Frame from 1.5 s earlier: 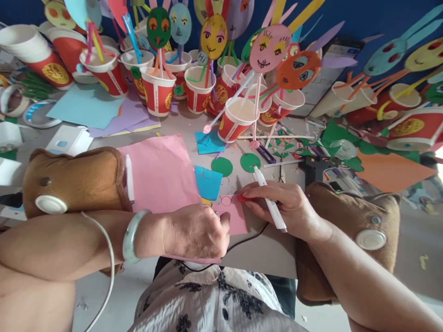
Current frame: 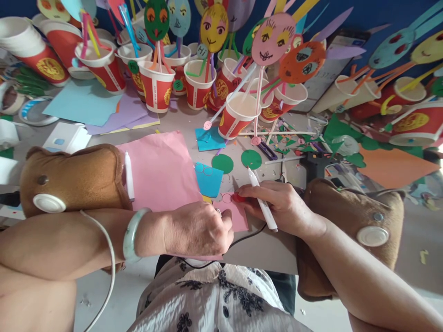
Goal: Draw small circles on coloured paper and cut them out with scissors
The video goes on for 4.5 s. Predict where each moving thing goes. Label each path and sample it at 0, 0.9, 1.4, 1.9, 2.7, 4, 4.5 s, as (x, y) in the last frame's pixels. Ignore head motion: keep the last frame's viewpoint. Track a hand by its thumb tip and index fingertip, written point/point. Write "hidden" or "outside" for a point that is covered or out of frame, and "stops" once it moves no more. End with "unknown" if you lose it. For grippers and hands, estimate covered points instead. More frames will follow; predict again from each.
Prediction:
white marker pen: (262, 200) (261, 200) (272, 188) (282, 184) (273, 172) (251, 171) (249, 174)
left hand: (211, 226)/(213, 229) (222, 228)/(224, 225) (210, 216)/(217, 218) (209, 214)/(215, 217) (216, 228)/(223, 221) (223, 234)/(223, 220) (222, 234)/(220, 229)
right hand: (244, 202)/(238, 196) (243, 203)/(237, 195) (259, 192)/(249, 183) (269, 185)/(262, 174) (253, 174)/(250, 177) (237, 182)/(237, 186) (236, 182)/(236, 189)

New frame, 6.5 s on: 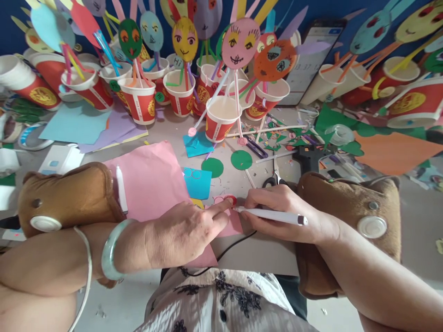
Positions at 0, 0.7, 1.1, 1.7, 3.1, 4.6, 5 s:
white marker pen: (273, 216) (258, 240) (267, 231) (271, 221) (296, 196) hidden (304, 149)
right hand: (243, 212)/(253, 218) (237, 219)/(247, 229) (241, 216)/(254, 224) (246, 211)/(257, 217) (269, 185)/(258, 182) unknown

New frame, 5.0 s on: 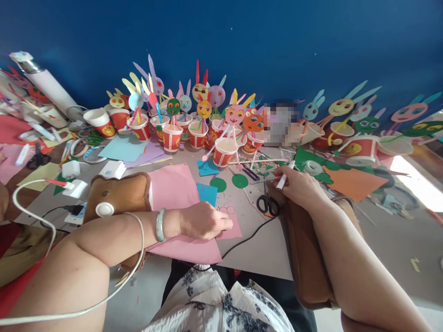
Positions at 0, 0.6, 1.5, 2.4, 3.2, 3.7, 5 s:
white marker pen: (285, 176) (284, 176) (283, 177) (298, 173) (283, 178) (267, 196) (271, 187)
small red cap: hidden hidden hidden (273, 185) (255, 193) (239, 200) (217, 180)
left hand: (218, 226)/(215, 232) (218, 226)/(215, 231) (218, 215)/(223, 219) (220, 209)/(218, 218) (224, 188)/(216, 199) (235, 208)/(232, 197) (225, 186)/(220, 180)
right hand: (280, 183)/(275, 176) (276, 182)/(275, 176) (274, 182)/(274, 176) (284, 164)/(281, 165) (274, 182)/(275, 175) (246, 206)/(250, 196) (262, 181)/(266, 186)

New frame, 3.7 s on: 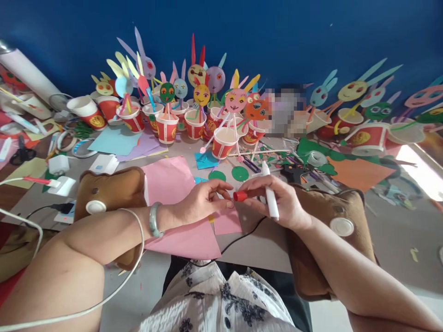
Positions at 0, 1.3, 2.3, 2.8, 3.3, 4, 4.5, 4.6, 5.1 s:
white marker pen: (270, 191) (273, 181) (298, 172) (303, 155) (270, 190) (265, 189) stops
small red cap: (239, 196) (216, 174) (219, 181) (221, 184) (221, 185) (233, 183) stops
left hand: (234, 204)/(232, 191) (224, 180)/(219, 174) (227, 187)/(222, 180) (224, 190)/(224, 185) (224, 190)/(224, 185) (221, 190)/(226, 180) (225, 205)/(229, 209) (225, 206)/(229, 210) (226, 213)/(222, 213)
right hand: (246, 202)/(251, 191) (264, 175)/(268, 180) (292, 163)/(283, 159) (282, 164)/(284, 156) (271, 206)/(266, 198) (269, 205)/(261, 197) stops

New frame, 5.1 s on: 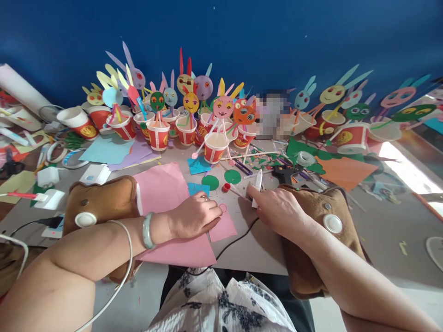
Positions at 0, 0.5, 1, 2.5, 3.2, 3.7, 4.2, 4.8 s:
white marker pen: (258, 188) (257, 188) (258, 188) (265, 189) (253, 194) (245, 195) (241, 204) (233, 218)
translucent pink pen cap: hidden hidden hidden (209, 188) (212, 200) (214, 193) hidden hidden
left hand: (219, 217)/(216, 217) (214, 216)/(206, 213) (192, 218)/(197, 218) (220, 198)/(217, 185) (219, 204)/(222, 190) (222, 195)/(221, 196) (217, 200)/(223, 199) (226, 219)/(233, 214)
right hand: (261, 203)/(254, 198) (254, 203)/(254, 197) (251, 200)/(253, 197) (265, 183)/(255, 185) (249, 191)/(251, 195) (242, 200)/(244, 194) (240, 204)/(236, 203) (233, 224)/(235, 225)

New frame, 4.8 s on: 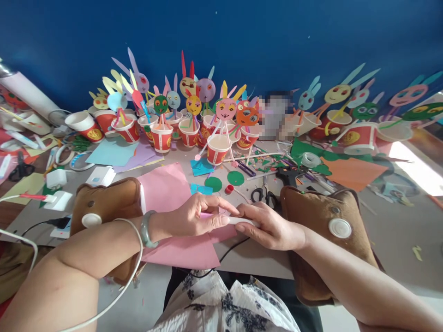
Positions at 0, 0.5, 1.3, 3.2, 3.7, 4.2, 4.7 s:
white marker pen: (237, 220) (235, 233) (257, 174) hidden hidden hidden hidden
small pink paper with drawn circles: (223, 230) (223, 230) (223, 230) (223, 202) (218, 207) stops
black-handled scissors: (264, 193) (264, 193) (264, 193) (289, 191) (273, 174) (282, 179) (290, 184)
left hand: (229, 221)/(237, 216) (224, 234)/(220, 239) (217, 205)/(211, 199) (219, 204)/(208, 203) (217, 202)/(217, 187) (187, 168)/(192, 170) (199, 166)/(191, 163)
right hand: (237, 226)/(239, 228) (232, 240)/(231, 239) (274, 197)/(278, 201) (301, 176)/(303, 179) (271, 167)/(274, 167) unknown

